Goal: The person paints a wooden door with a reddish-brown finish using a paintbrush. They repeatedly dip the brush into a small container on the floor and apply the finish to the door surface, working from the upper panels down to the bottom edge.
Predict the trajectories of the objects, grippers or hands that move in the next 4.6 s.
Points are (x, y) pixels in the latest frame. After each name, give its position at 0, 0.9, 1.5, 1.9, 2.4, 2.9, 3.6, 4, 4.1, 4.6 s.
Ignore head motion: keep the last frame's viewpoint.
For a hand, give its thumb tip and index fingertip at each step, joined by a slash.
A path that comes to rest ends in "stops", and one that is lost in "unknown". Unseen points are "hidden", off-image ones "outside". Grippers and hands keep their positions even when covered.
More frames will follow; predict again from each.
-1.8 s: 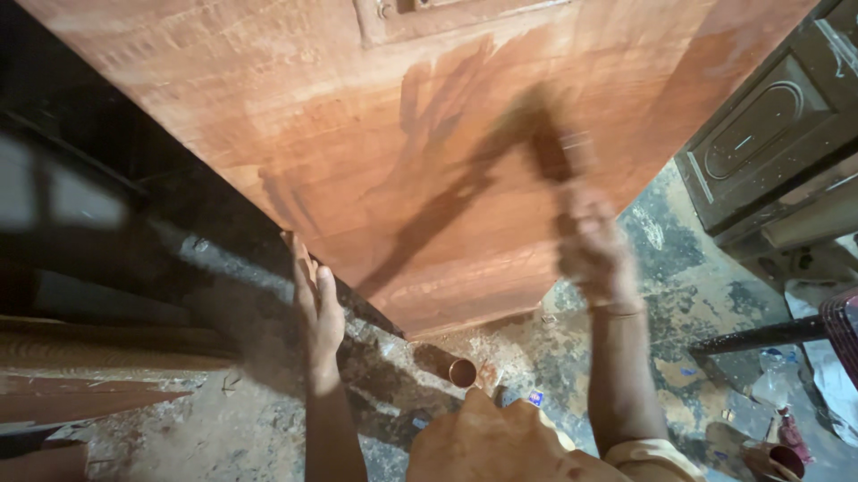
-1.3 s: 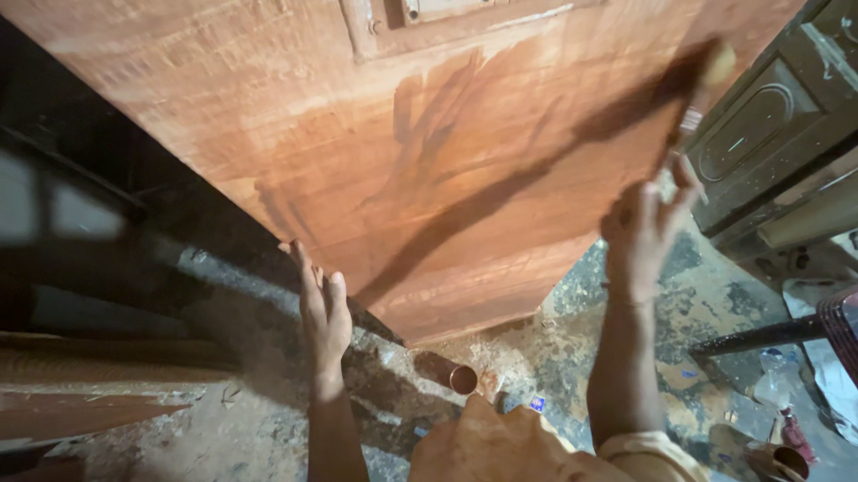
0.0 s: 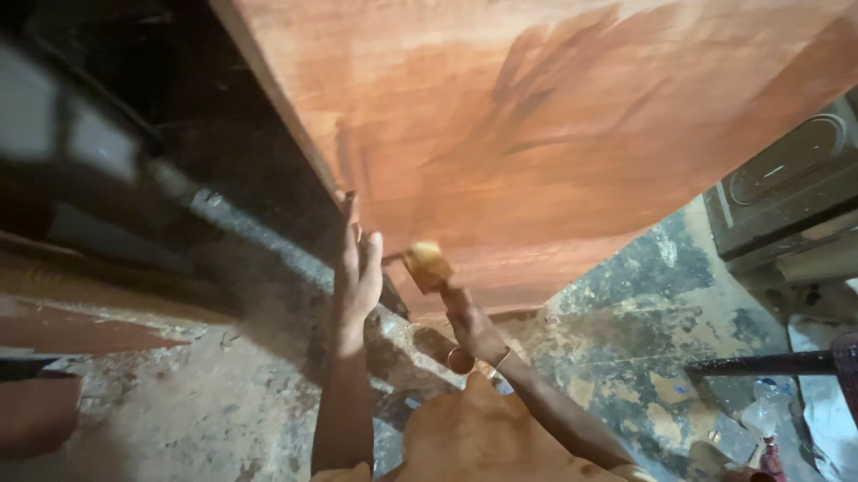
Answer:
wide flat paintbrush: (432, 276) (383, 255) (518, 228) (606, 217) (683, 203) (611, 179) (659, 207) (331, 233) (313, 271) (530, 261)
left hand: (375, 236)/(351, 197) (314, 240)/(309, 210) (337, 233)/(338, 202) (344, 238)/(337, 207) (427, 244)/(387, 203) (502, 248)/(493, 215) (633, 243)/(637, 226) (407, 277)/(386, 263) (393, 297)/(354, 282) (525, 309)/(517, 288)
right hand: (453, 305)/(457, 280) (394, 315)/(410, 273) (527, 286)/(531, 257) (595, 260)/(578, 257) (690, 254)/(680, 241) (619, 248)/(612, 234) (610, 236)/(644, 182) (609, 234)/(649, 181) (608, 234)/(650, 179) (603, 228)/(644, 173)

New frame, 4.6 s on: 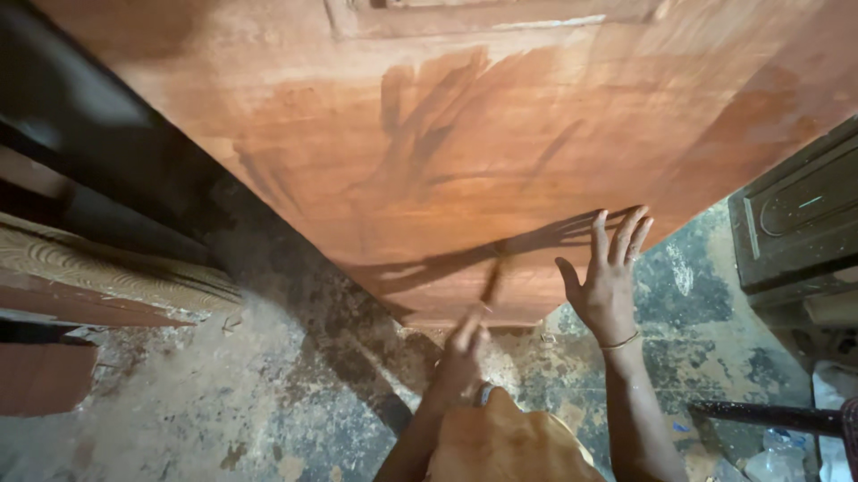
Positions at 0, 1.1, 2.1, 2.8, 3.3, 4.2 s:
wide flat paintbrush: (492, 284) (376, 279) (293, 272) (463, 232) (346, 239) (484, 291)
left hand: (478, 332)/(476, 310) (398, 317)/(394, 308) (323, 310)/(317, 292) (451, 290)/(462, 278) (389, 280)/(380, 257) (486, 326)/(480, 288)

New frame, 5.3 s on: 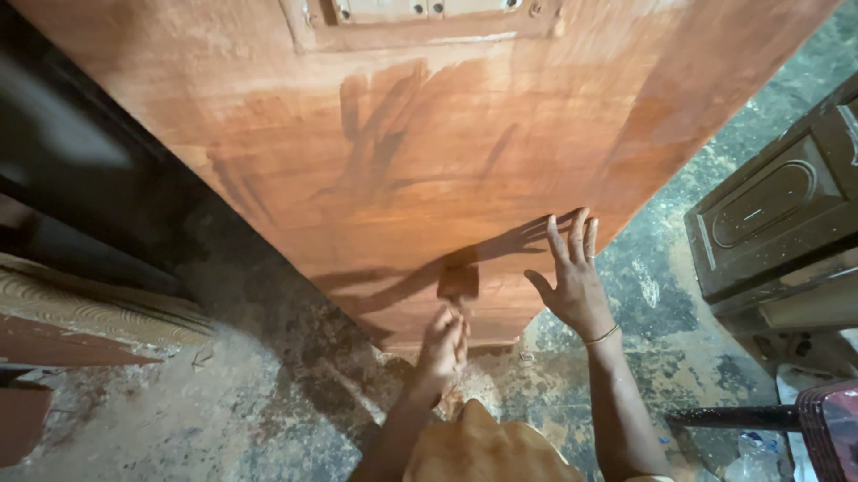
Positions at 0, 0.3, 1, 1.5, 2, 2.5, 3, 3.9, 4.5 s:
wide flat paintbrush: (459, 287) (433, 212) (406, 289) (323, 231) (326, 311) (215, 204) (296, 309) (292, 310) (230, 233)
left hand: (460, 319)/(466, 325) (428, 299)/(443, 295) (415, 331)/(418, 320) (332, 299)/(343, 290) (335, 351)/(330, 338) (221, 289)/(235, 283) (305, 347)/(305, 335) (299, 355)/(300, 339) (230, 281)/(246, 280)
right hand: (526, 274)/(552, 218) (523, 271)/(549, 215) (518, 262)/(544, 211) (414, 245)/(420, 209) (409, 228)/(427, 195) (412, 220)/(429, 190) (401, 217)/(416, 185) (405, 219)/(423, 187) (407, 223)/(424, 192)

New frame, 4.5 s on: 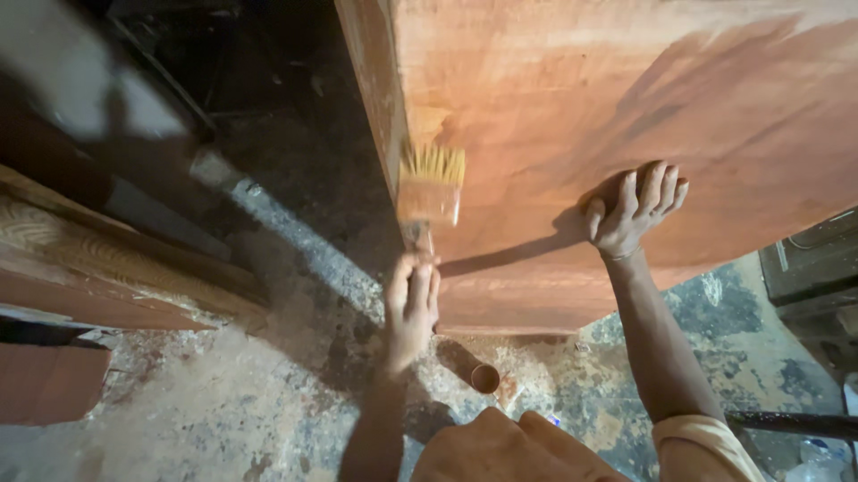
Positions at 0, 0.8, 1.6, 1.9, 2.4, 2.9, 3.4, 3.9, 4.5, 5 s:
wide flat paintbrush: (428, 204) (405, 196) (430, 310) (429, 267) (424, 152) (461, 300) (475, 215) (487, 266) (537, 214) (528, 273)
left hand: (426, 259)/(440, 259) (404, 277)/(418, 266) (438, 346)/(437, 326) (436, 316)/(447, 310) (426, 255)/(438, 238) (465, 341)/(466, 325) (475, 305)/(490, 291) (496, 318)/(496, 297) (531, 296)/(545, 288) (530, 314)/(535, 317)
right hand: (598, 206)/(632, 171) (592, 200)/(624, 168) (597, 200)/(633, 168) (589, 215)/(626, 176) (591, 211)/(626, 179) (582, 213)/(618, 175) (587, 199)/(620, 170) (582, 200)/(608, 175) (587, 222)/(604, 182) (601, 306)/(595, 283)

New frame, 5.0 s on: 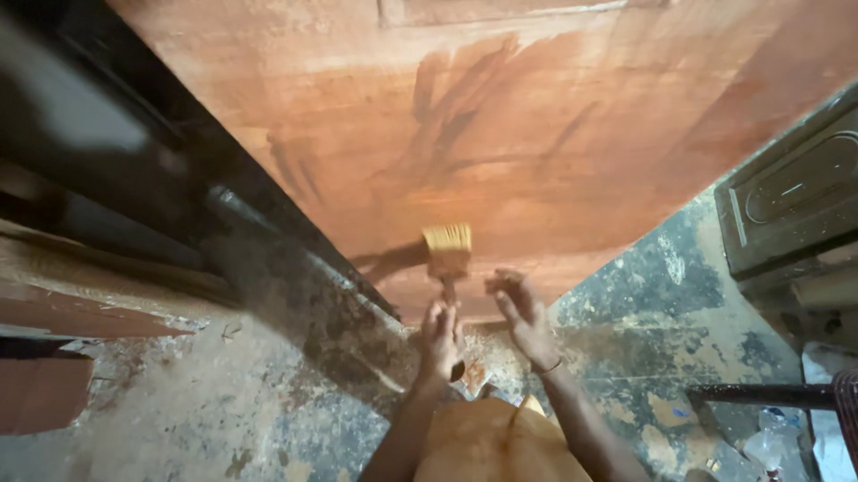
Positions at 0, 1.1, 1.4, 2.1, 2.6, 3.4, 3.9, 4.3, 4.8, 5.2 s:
wide flat paintbrush: (448, 265) (518, 268) (525, 280) (577, 300) outside (748, 222) (613, 276) (707, 261) (590, 247) (683, 230)
left hand: (450, 304)/(456, 306) (452, 261)/(440, 223) (466, 259)/(451, 213) (506, 246)/(492, 199) (599, 236)/(594, 188) (573, 237)/(573, 196) (570, 240)/(571, 201) (554, 251)/(553, 211) (501, 256)/(492, 215) (534, 249)/(524, 200)
right hand: (498, 293)/(496, 271) (523, 286)/(506, 290) (533, 307)/(521, 313) (584, 321)/(572, 311) (857, 261)/outside (767, 284)/(761, 256) (612, 312)/(623, 295) (697, 293)/(694, 287) (603, 303)/(603, 281) (662, 279)/(666, 261)

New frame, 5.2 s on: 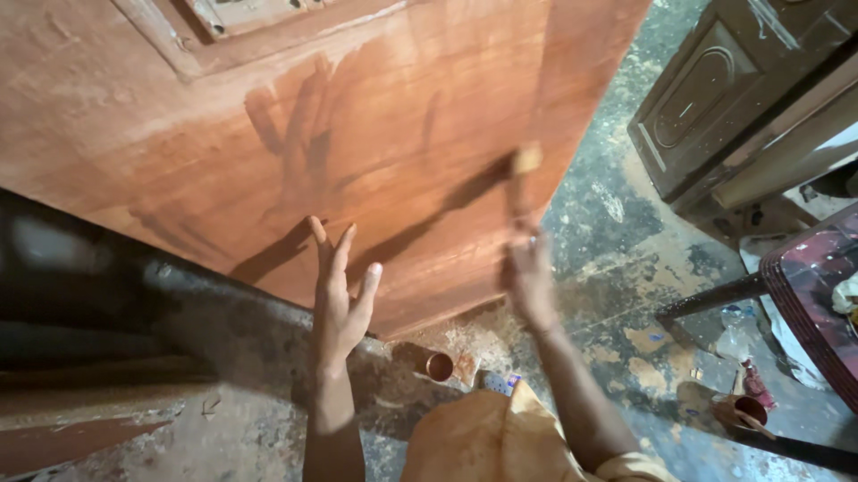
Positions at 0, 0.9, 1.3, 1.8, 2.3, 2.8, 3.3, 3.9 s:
wide flat paintbrush: (519, 195) (546, 155) (387, 193) (642, 125) (406, 193) (427, 281) (438, 192) (526, 326)
left hand: (374, 265)/(348, 224) (350, 264)/(311, 222) (283, 282)/(224, 249) (326, 256)/(249, 222) (325, 258)/(252, 220) (322, 264)/(252, 230) (321, 258)/(263, 223) (407, 318)/(381, 292)
right hand: (515, 245)/(518, 226) (527, 222)/(542, 197) (446, 244)/(425, 227) (637, 178)/(635, 160) (440, 283)/(437, 238) (451, 315)/(442, 291) (459, 266)/(479, 226) (519, 347)/(537, 324)

